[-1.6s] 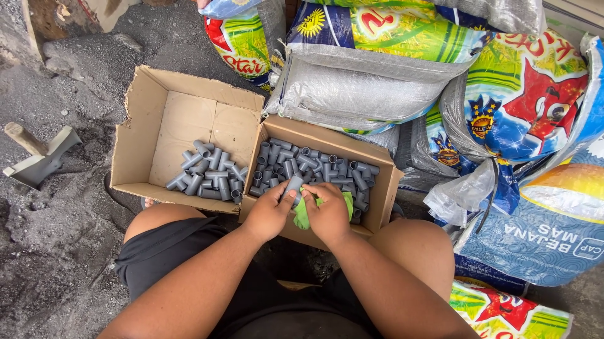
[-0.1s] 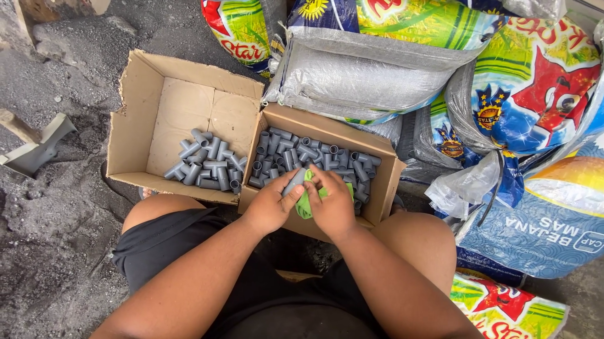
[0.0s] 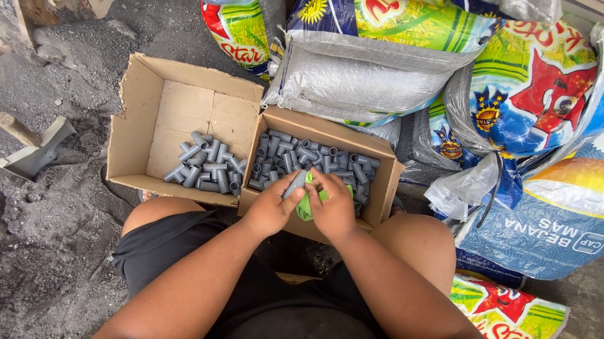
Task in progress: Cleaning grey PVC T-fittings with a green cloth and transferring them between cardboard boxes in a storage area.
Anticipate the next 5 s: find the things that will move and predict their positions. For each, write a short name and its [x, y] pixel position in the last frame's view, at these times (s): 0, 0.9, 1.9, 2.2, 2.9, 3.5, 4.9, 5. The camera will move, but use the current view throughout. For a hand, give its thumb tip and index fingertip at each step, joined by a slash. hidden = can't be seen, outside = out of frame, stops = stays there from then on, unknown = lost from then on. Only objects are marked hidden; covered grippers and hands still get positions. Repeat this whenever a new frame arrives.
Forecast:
green cloth: [307, 205] [345, 197] [303, 206] [301, 210] [300, 211] [301, 207] [307, 201] [308, 201]
grey PVC T-fitting: [296, 183] [298, 185] [295, 182] [298, 188] [291, 195] [296, 188] [296, 178] [297, 177]
left hand: [303, 187]/[300, 171] [301, 203]/[297, 174] [292, 191]/[294, 189] [289, 193]/[296, 192] [284, 198]/[293, 191] [287, 195]/[295, 190] [291, 194]/[281, 173] [293, 195]/[285, 174]
right hand: [310, 188]/[308, 173] [298, 195]/[295, 187] [309, 187]/[306, 178] [305, 191]/[303, 184] [305, 193]/[300, 186] [306, 189]/[305, 184] [321, 177]/[318, 172] [322, 177]/[319, 172]

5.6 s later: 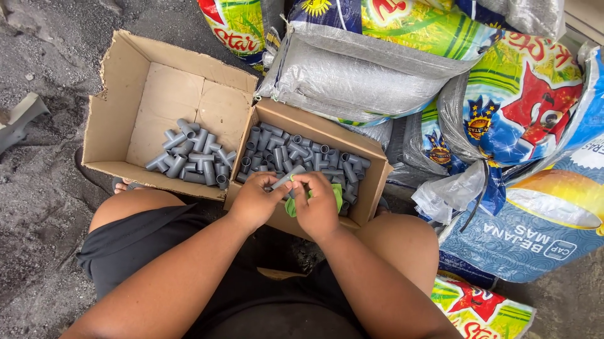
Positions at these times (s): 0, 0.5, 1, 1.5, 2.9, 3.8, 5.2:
green cloth: [293, 205] [291, 203] [296, 203] [293, 206] [338, 174] [336, 172] [306, 184]
grey PVC T-fitting: [287, 178] [290, 178] [295, 180] [291, 185] [193, 172] stops
left hand: [288, 184]/[282, 186] [275, 176]/[278, 190] [285, 182]/[282, 189] [286, 195]/[275, 190] [287, 182]/[280, 175] [266, 181]/[263, 173] [298, 164]/[293, 150]
right hand: [296, 182]/[293, 177] [299, 180]/[295, 179] [309, 181]/[305, 179] [302, 182]/[299, 180] [379, 128]/[382, 131] [346, 147]/[342, 137] [317, 159]/[311, 145]

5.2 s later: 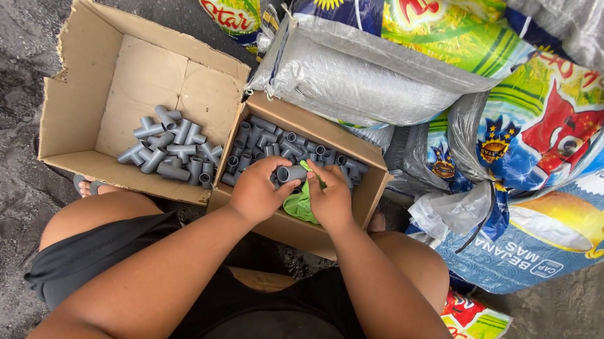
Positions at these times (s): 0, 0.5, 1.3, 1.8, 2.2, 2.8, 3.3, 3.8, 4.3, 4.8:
grey PVC T-fitting: [291, 174] [287, 176] [280, 179] [292, 180] [284, 194] [296, 181] [289, 177] [284, 174] [284, 172] [282, 167]
left hand: [294, 180]/[290, 163] [295, 181]/[291, 164] [288, 190]/[279, 174] [290, 197]/[287, 176] [281, 186]/[275, 185] [295, 190]/[284, 180] [297, 184]/[287, 175] [290, 178]/[275, 170] [291, 178]/[280, 167] [291, 176]/[281, 169]
right hand: [316, 175]/[311, 159] [307, 176]/[302, 160] [297, 184]/[291, 165] [292, 190]/[285, 180] [300, 191]/[295, 182] [312, 188]/[302, 180] [306, 186]/[302, 180] [292, 209]/[298, 174] [281, 220]/[298, 172] [281, 219]/[298, 166]

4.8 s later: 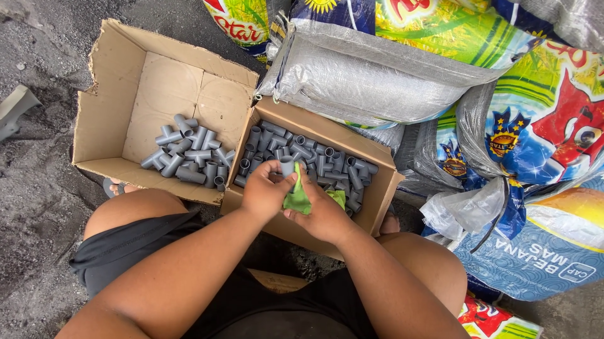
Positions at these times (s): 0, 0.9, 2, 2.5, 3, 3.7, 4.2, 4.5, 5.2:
green cloth: [298, 197] [297, 193] [302, 200] [296, 199] [291, 208] [299, 192] [304, 194] [303, 194] [296, 200]
left hand: [295, 176]/[286, 170] [287, 164]/[286, 162] [297, 180]/[289, 170] [295, 175]/[287, 169] [298, 176]/[291, 170] [292, 169]/[286, 168] [297, 182]/[289, 175] [298, 176]/[291, 171] [291, 168]/[287, 168]
right hand: [283, 215]/[300, 165] [290, 206]/[295, 166] [312, 180]/[308, 167] [303, 186]/[299, 169] [296, 193]/[292, 186] [289, 195]/[297, 168] [290, 196]/[299, 170] [282, 207]/[300, 165] [278, 215]/[295, 171]

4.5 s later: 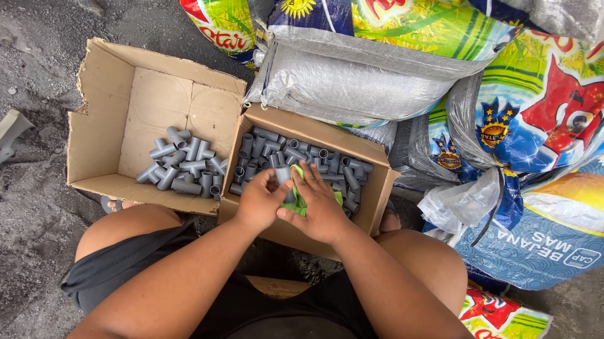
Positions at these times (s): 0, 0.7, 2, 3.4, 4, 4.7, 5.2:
green cloth: [297, 200] [290, 206] [282, 210] [288, 202] [288, 198] [287, 207] [292, 212]
grey PVC T-fitting: [284, 179] [279, 175] [278, 185] [282, 192] [281, 193] [289, 187] [290, 185]
left hand: [292, 182]/[285, 177] [284, 174]/[281, 174] [270, 164]/[284, 184] [282, 176]/[290, 178] [271, 169]/[283, 181] [281, 175]/[291, 178] [283, 177]/[292, 178]
right hand: [276, 214]/[293, 170] [273, 222]/[288, 177] [261, 230]/[275, 190] [270, 222]/[286, 173] [274, 216]/[285, 177] [290, 200]/[285, 195] [288, 206]/[285, 195]

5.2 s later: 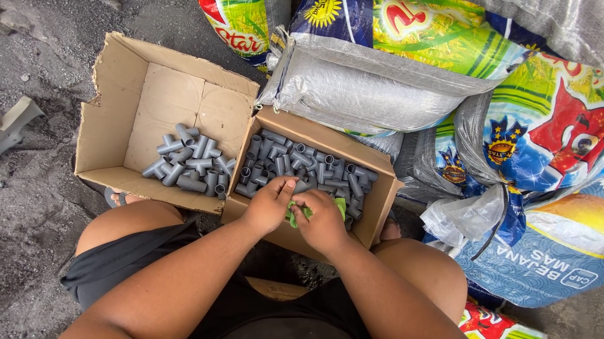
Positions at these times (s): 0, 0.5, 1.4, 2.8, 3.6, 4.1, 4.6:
left hand: [292, 180]/[301, 181] [293, 181]/[296, 177] [275, 173]/[287, 183] [297, 185]/[298, 189] [291, 185]/[296, 186] stops
right hand: [295, 208]/[293, 198] [299, 198]/[300, 192] [290, 206]/[295, 196] [301, 199]/[297, 192] stops

